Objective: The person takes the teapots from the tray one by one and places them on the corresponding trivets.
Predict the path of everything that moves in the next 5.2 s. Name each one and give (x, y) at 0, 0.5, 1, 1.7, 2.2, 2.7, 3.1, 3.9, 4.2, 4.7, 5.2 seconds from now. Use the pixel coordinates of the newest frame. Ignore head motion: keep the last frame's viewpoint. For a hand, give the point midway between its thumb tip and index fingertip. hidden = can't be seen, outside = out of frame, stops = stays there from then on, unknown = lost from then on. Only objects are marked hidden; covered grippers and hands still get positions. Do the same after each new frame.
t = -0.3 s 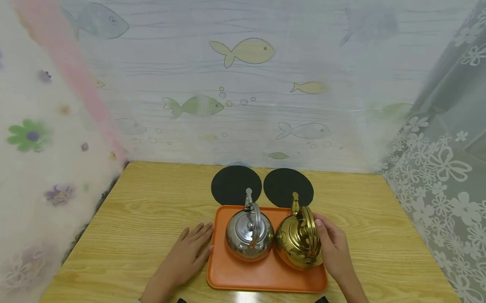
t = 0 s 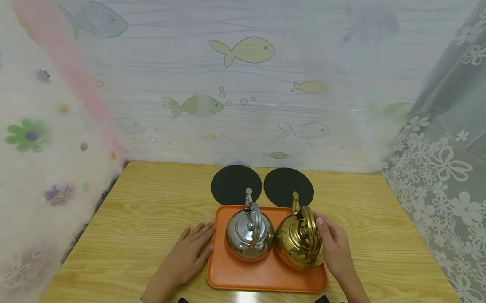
right hand: (312, 214) (312, 212) (310, 213) (309, 215) (302, 218) (301, 220) (303, 222) (304, 220) stops

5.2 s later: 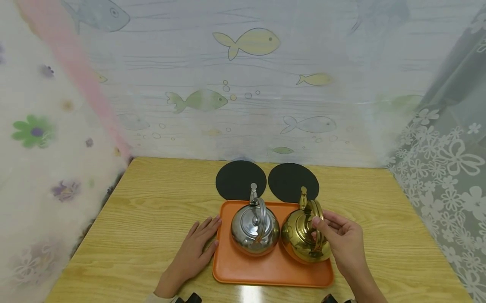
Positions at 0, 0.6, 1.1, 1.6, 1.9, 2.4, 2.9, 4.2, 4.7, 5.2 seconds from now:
gold teapot: (307, 235) (307, 233) (306, 229) (305, 225) (305, 223) (306, 219) (306, 216) (304, 212) (300, 205) (299, 204)
right hand: (313, 215) (314, 214) (313, 211) (312, 207) (312, 205) (313, 201) (312, 198) (309, 190) (307, 186) (306, 182)

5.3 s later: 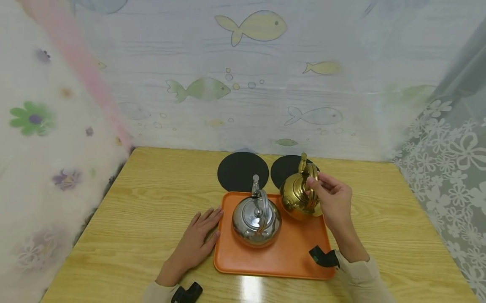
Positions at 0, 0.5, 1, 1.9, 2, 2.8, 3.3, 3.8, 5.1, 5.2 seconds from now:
gold teapot: (302, 194) (302, 193) (303, 192) (303, 187) (303, 187) (301, 181) (300, 179) (300, 175) stops
right hand: (310, 175) (309, 173) (308, 173) (307, 166) (308, 165) (306, 159) (304, 156) (304, 153) (302, 150) (301, 150)

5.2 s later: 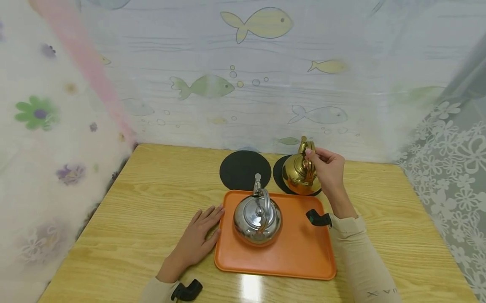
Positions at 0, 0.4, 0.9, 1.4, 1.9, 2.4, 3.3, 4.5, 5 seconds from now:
right hand: (305, 150) (304, 148) (304, 147) (303, 146) (304, 146) (319, 139) (307, 154) (269, 191) (258, 197)

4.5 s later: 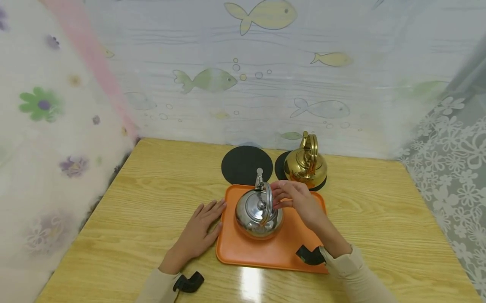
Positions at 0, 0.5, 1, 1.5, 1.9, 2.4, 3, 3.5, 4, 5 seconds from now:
silver teapot: (259, 212) (258, 212) (257, 212) (246, 211) (251, 211) (253, 212) (255, 211) (260, 211) (260, 208) (259, 197)
right hand: (271, 186) (260, 191) (257, 189) (259, 192) (264, 193) (264, 194) (262, 193) (261, 192) (260, 190) (261, 179)

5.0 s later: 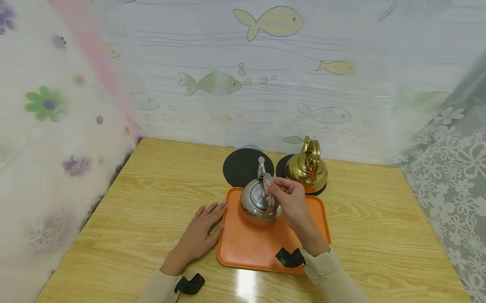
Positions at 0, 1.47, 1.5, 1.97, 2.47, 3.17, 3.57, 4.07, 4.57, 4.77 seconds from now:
silver teapot: (261, 200) (260, 188) (260, 188) (258, 186) (256, 182) (255, 180) (254, 179) (254, 178) (254, 176) (253, 174)
right hand: (264, 183) (263, 173) (263, 173) (261, 169) (258, 164) (256, 158) (255, 155) (254, 154) (255, 151) (253, 150)

